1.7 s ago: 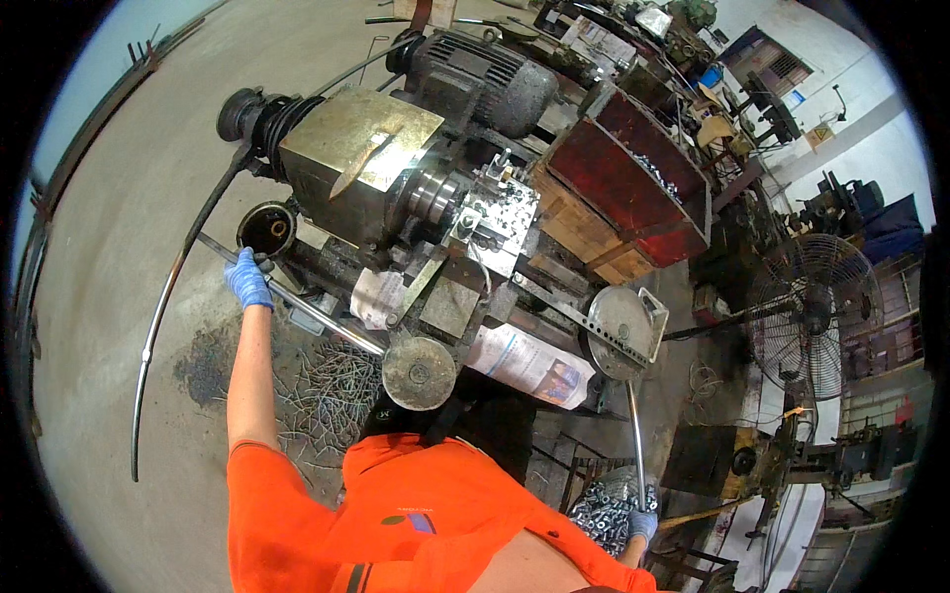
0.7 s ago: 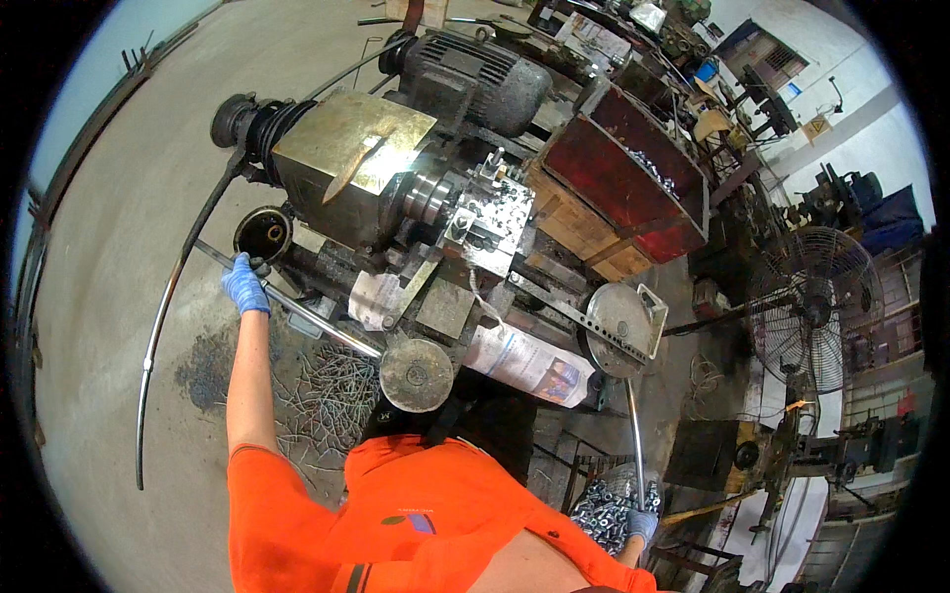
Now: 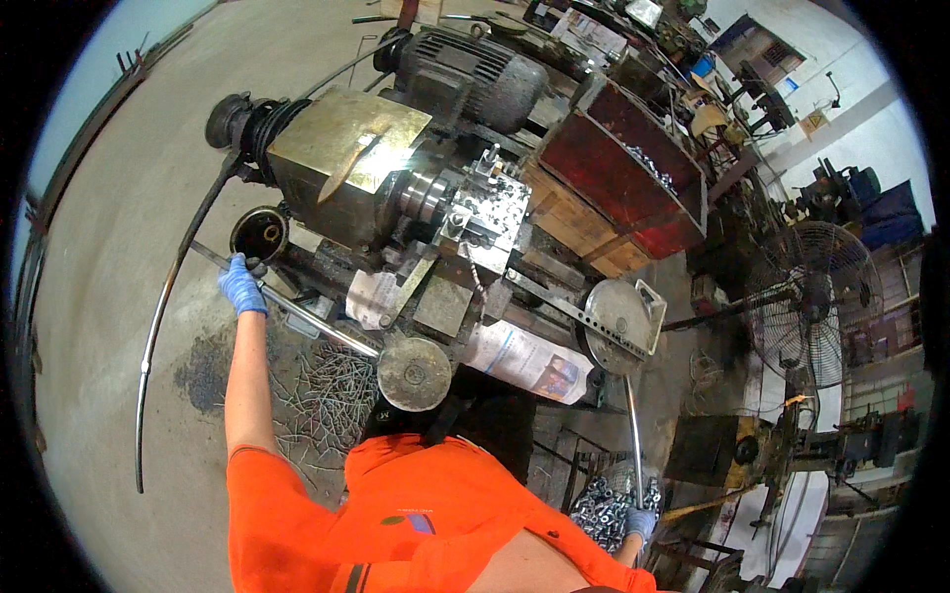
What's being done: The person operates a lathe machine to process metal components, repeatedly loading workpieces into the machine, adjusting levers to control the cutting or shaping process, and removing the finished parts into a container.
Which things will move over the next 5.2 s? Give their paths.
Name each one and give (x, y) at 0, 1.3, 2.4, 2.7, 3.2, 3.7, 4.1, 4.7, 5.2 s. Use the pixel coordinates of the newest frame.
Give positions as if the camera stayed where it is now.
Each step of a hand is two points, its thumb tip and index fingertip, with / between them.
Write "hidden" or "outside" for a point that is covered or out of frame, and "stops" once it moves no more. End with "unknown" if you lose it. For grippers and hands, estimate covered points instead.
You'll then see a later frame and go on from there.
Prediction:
long curved clamping lever: (163, 296) (163, 296) (163, 296) (163, 296) (163, 296) (163, 296) (163, 296) (164, 291) (211, 273)
steel feed lever on flat disc: (635, 440) (633, 442) (636, 440) (679, 400) (691, 350) stops
sliding steel tool block: (488, 216) (489, 217) (480, 216) (485, 220) (508, 223) stops
small metal fitting: hidden hidden hidden hidden (432, 212) (432, 212) (432, 212) (415, 197) (423, 198)
left hand: (240, 253)/(241, 254) (239, 252)/(240, 253) (237, 251)/(242, 253) (239, 258)/(246, 261) (232, 277)/(245, 280) (317, 305)/(301, 305) (301, 319)/(293, 318) (155, 311)/(152, 322) (209, 333)/(196, 341)
right hand: (632, 507)/(641, 514) (625, 509)/(637, 516) (628, 452)/(639, 455) (671, 392)/(679, 394) (642, 381)/(669, 374) (596, 424)/(612, 424) (621, 372)/(631, 371) (414, 222)/(441, 210) (416, 222)/(441, 214)

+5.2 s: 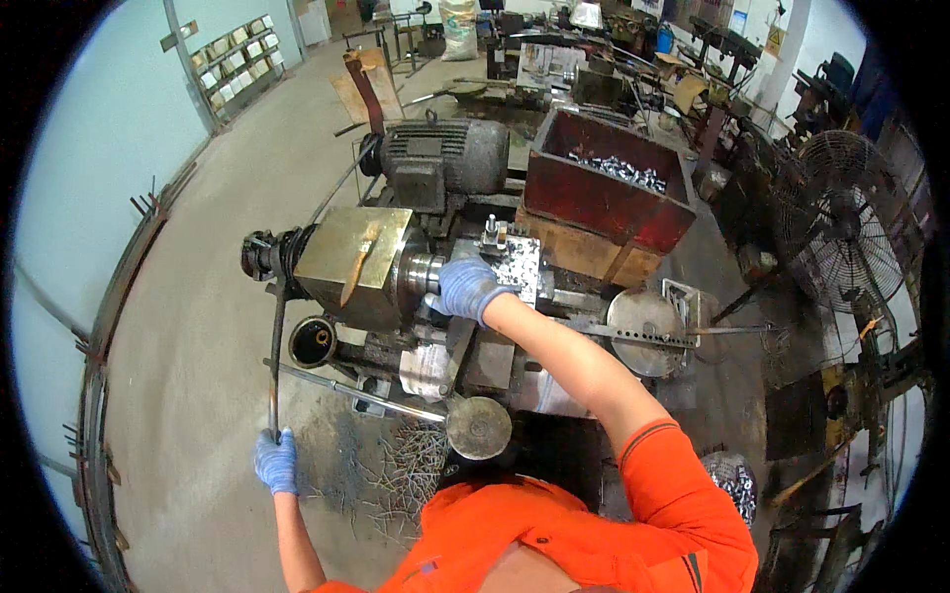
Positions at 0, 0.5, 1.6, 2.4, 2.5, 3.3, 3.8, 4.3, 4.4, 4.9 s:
wooden-handled brush: (359, 264) (359, 264) (447, 294) (353, 248) (348, 262) stops
long curved clamping lever: (275, 382) (277, 335) stops
small metal fitting: hidden hidden hidden hidden hidden hidden (686, 480) (581, 406) (502, 377) (426, 371)
left hand: (285, 432)/(274, 441) (311, 331)/(287, 310) (448, 310)/(445, 295) (345, 283)/(337, 267) (331, 280)/(316, 261) (365, 364)/(361, 364) (368, 363)/(363, 364) (399, 341)/(395, 329) (450, 355)/(448, 344) (488, 389)/(482, 395)
right hand: (430, 302)/(451, 289) (591, 195)/(606, 169) (606, 406)/(610, 392) (630, 426)/(640, 424) (639, 436)/(649, 433) (709, 473)/(718, 480) (699, 472)/(713, 480) (616, 429)/(630, 416) (552, 431)/(565, 412) (472, 435)/(488, 408)

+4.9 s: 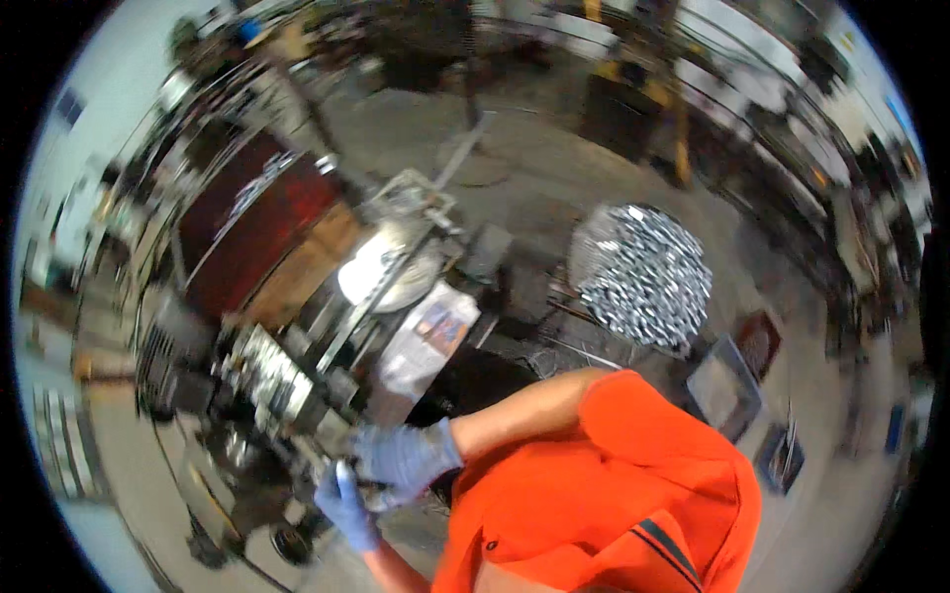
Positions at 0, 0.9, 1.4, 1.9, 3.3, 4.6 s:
long curved clamping lever: (261, 572) outside outside outside outside outside
steel feed lever on flat disc: (462, 153) (462, 153) (462, 153) (462, 153) (472, 170) (570, 210)
sliding steel tool block: (270, 374) (270, 374) (270, 374) (270, 374) (306, 339) (293, 358)
small metal fitting: (344, 464) (283, 387) (282, 386) (278, 384) (285, 391) (285, 391)
left hand: (341, 464)/(353, 464) outside outside outside (353, 530)/(351, 532) (304, 563)/(308, 559)
right hand: (374, 501)/(360, 472) (277, 448)/(275, 418) (276, 445)/(274, 417) (273, 449)/(266, 416) (442, 200)/(438, 180) (635, 231)/(650, 221)

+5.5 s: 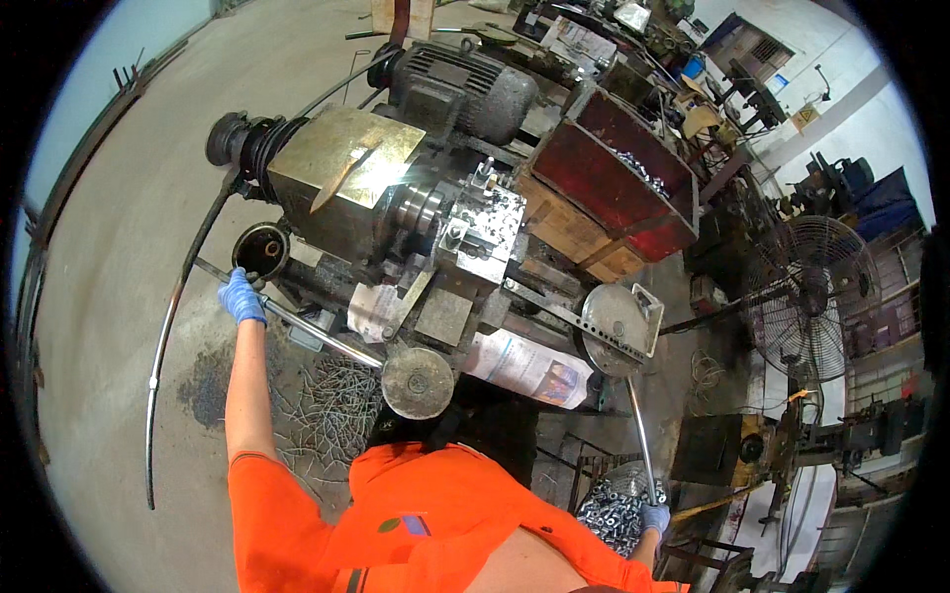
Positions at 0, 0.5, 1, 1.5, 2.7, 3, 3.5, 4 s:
right hand: (645, 503)/(653, 509) (645, 504)/(654, 511) (641, 506)/(652, 511) (639, 507)/(651, 515) (634, 513)/(646, 518) stops

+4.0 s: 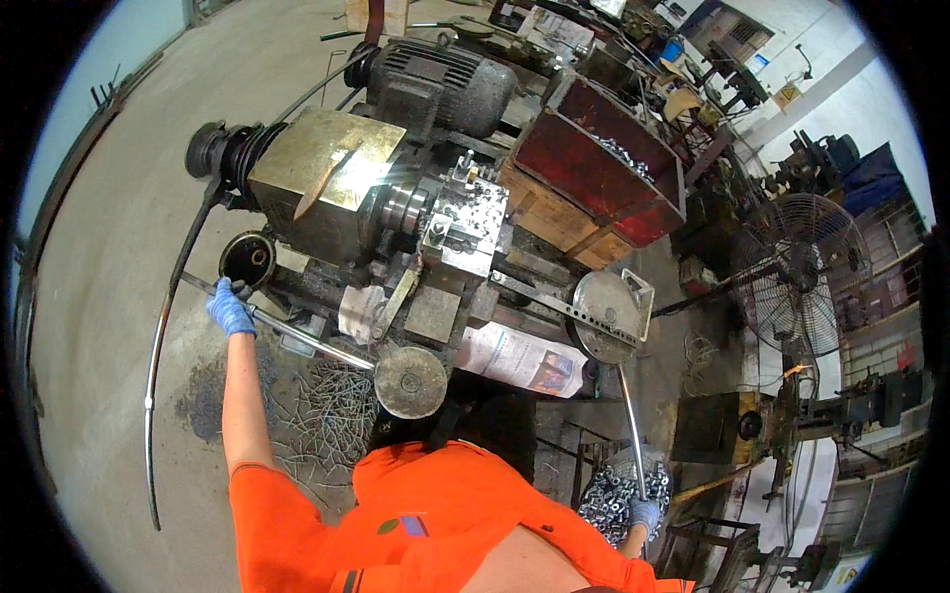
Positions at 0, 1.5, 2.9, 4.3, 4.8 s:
long curved clamping lever: (157, 341) (157, 341) (157, 341) (168, 313) (202, 300)
steel feed lever on flat disc: (634, 430) (676, 344) stops
sliding steel tool block: (465, 221) (479, 227) stops
left hand: (225, 277)/(225, 278) (230, 282)/(236, 285) (257, 327)/(256, 328) (159, 306)/(154, 302) (210, 358)/(197, 367)
right hand: (635, 501)/(646, 506) (642, 342)/(655, 330) (488, 359)/(484, 344) (416, 242)/(432, 221) (399, 236)/(425, 221)

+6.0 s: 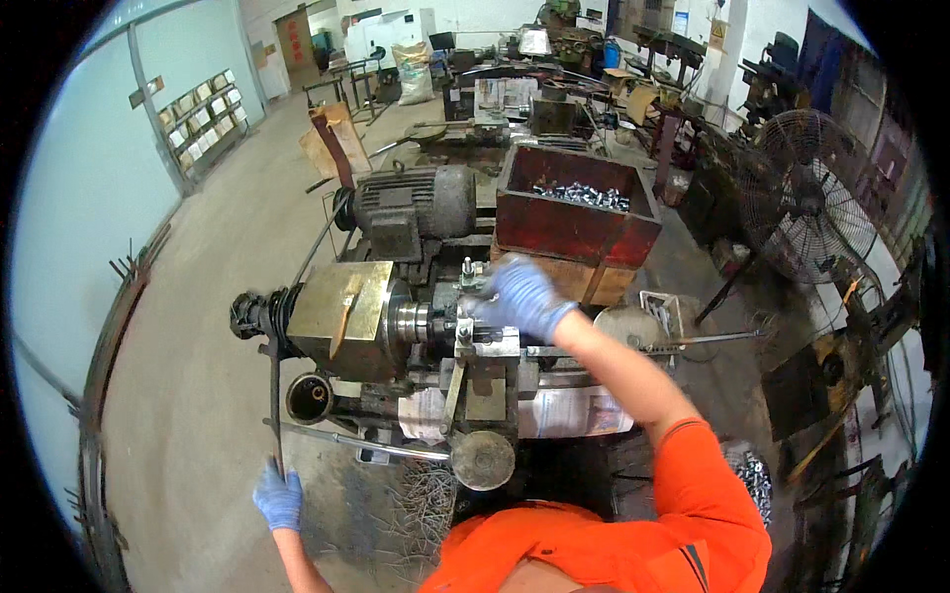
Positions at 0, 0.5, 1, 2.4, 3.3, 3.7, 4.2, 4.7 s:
wooden-handled brush: (346, 314) (346, 314) (333, 320) (437, 337) (356, 303) stops
long curved clamping lever: (275, 415) (281, 464) stops
small metal fitting: hidden hidden hidden hidden hidden hidden (722, 477) (691, 483)
left hand: (291, 467)/(272, 457) (349, 340)/(328, 318) (331, 339)/(321, 323) (443, 347)/(440, 335) (352, 332)/(344, 316) (344, 381)/(340, 374) (376, 407)/(371, 407) (382, 407)/(376, 411)
right hand: (469, 302)/(495, 292) (533, 344)/(538, 319) (551, 411)/(557, 397) (600, 426)/(599, 417) (621, 427)/(625, 420) (641, 447)/(647, 447) (711, 473)/(717, 479) (682, 492)/(691, 491)

